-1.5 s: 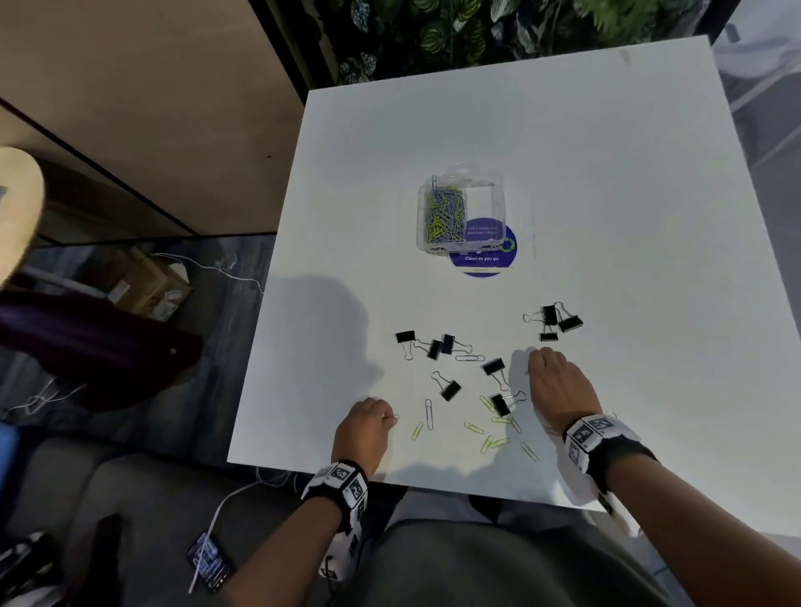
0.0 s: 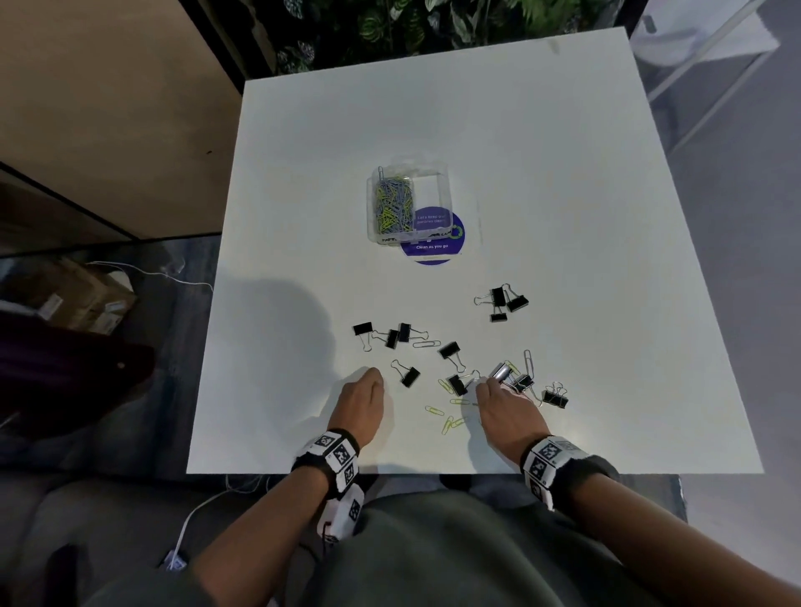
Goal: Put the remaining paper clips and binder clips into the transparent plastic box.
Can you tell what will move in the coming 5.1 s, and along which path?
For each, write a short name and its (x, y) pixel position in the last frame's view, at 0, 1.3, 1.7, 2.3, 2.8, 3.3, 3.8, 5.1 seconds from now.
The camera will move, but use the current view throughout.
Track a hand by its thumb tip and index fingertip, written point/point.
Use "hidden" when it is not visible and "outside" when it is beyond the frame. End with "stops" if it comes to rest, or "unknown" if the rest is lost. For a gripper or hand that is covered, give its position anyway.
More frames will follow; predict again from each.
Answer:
left hand: (374, 382)/(377, 396) (385, 341)/(388, 344) (375, 230)/(387, 227) (379, 210)/(385, 202) (352, 267)/(353, 262) (442, 331)/(453, 331) (518, 351)/(521, 355) (433, 385)/(462, 380)
right hand: (494, 409)/(483, 389) (494, 417)/(496, 416) (493, 420)/(496, 411) (462, 385)/(473, 382) (388, 187)/(392, 206) (509, 275)/(499, 275) (539, 356)/(542, 351) (511, 417)/(502, 405)

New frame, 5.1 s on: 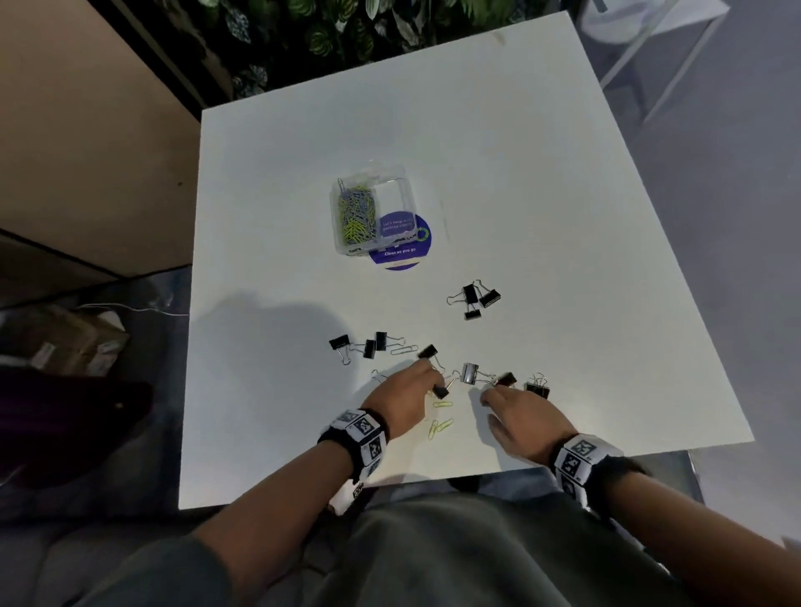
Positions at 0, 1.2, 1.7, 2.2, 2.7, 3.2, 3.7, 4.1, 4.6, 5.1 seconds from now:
yellow-green paper clip: (442, 404) (442, 404) (442, 404) (442, 404) (442, 404) (442, 404) (403, 417) hidden hidden hidden
left hand: (412, 392)/(440, 382) (394, 399)/(404, 408) (416, 395)/(415, 395) (395, 401)/(392, 406) (396, 402)/(382, 419) (399, 402)/(392, 414) (386, 412)/(398, 407) (376, 389)/(371, 402) (398, 348)/(404, 343) (395, 334)/(396, 323)
right hand: (492, 414)/(484, 403) (461, 410)/(459, 422) (456, 416)/(451, 414) (447, 429)/(438, 422) (451, 423)/(438, 423) (446, 420)/(450, 419) (423, 417)/(430, 421) (426, 415)/(421, 408) (435, 417)/(422, 402) (421, 337)/(410, 321)

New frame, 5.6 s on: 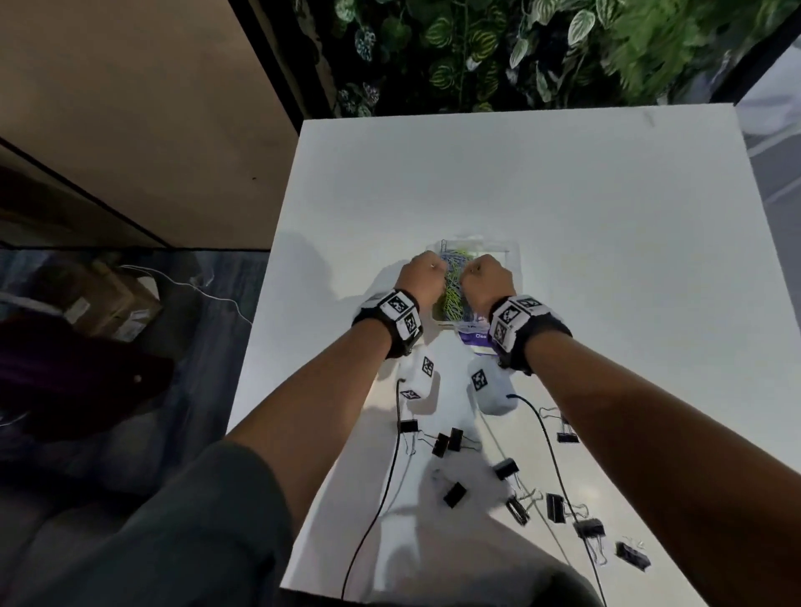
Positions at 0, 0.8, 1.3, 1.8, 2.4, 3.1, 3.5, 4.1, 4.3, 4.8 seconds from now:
small black binder clip: (567, 438) (567, 438) (567, 438) (567, 438) (560, 414) hidden hidden hidden hidden hidden
left hand: (437, 269)/(447, 269) (490, 336)/(490, 337) (555, 426)/(574, 412) (507, 390)/(505, 396) (422, 425)/(404, 419) (468, 318)/(461, 328) (494, 262)/(492, 272) (476, 449)/(474, 421) (460, 459)/(464, 431) (408, 447)/(433, 422)
right hand: (470, 273)/(468, 271) (590, 370)/(574, 364) (616, 460)/(607, 443) (594, 438)/(586, 432) (564, 420)/(569, 412) (505, 293)/(507, 294) (552, 297)/(545, 282) (505, 477)/(498, 454) (512, 486)/(502, 464) (531, 471)/(513, 469)

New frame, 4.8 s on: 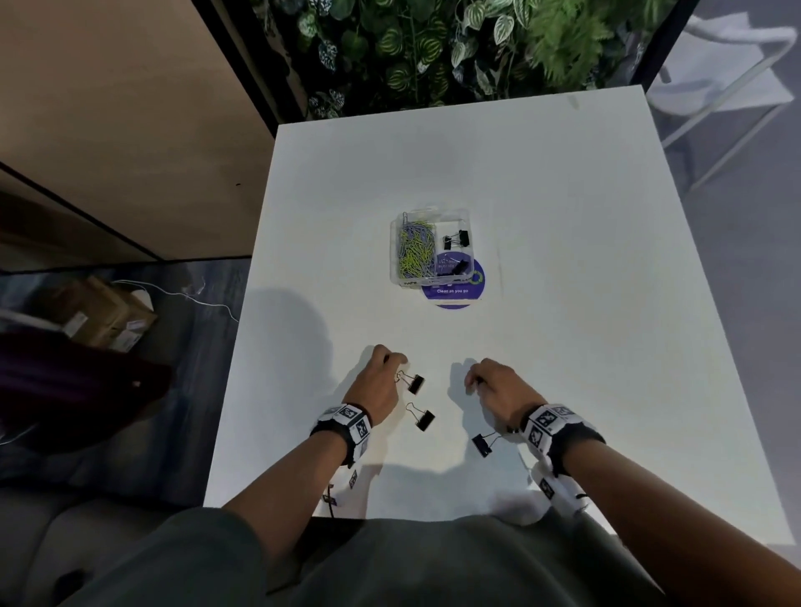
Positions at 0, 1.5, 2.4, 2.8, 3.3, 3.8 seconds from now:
black binder clip: (425, 421) (425, 421) (470, 420) (543, 423) hidden hidden
shiny black binder clip: (511, 423) (511, 423) (560, 400) hidden hidden hidden
black binder clip: (573, 452) (573, 452) (573, 452) (574, 453) (557, 388) hidden
left hand: (383, 383)/(403, 362) (440, 213)/(441, 222) (470, 428)/(469, 414) (550, 459)/(558, 426) (517, 421)/(525, 406) (446, 235)/(443, 229)
right hand: (483, 386)/(469, 387) (495, 252)/(478, 242) (556, 405)/(552, 404) (578, 474)/(572, 439) (560, 392)/(564, 388) (468, 242)/(468, 244)

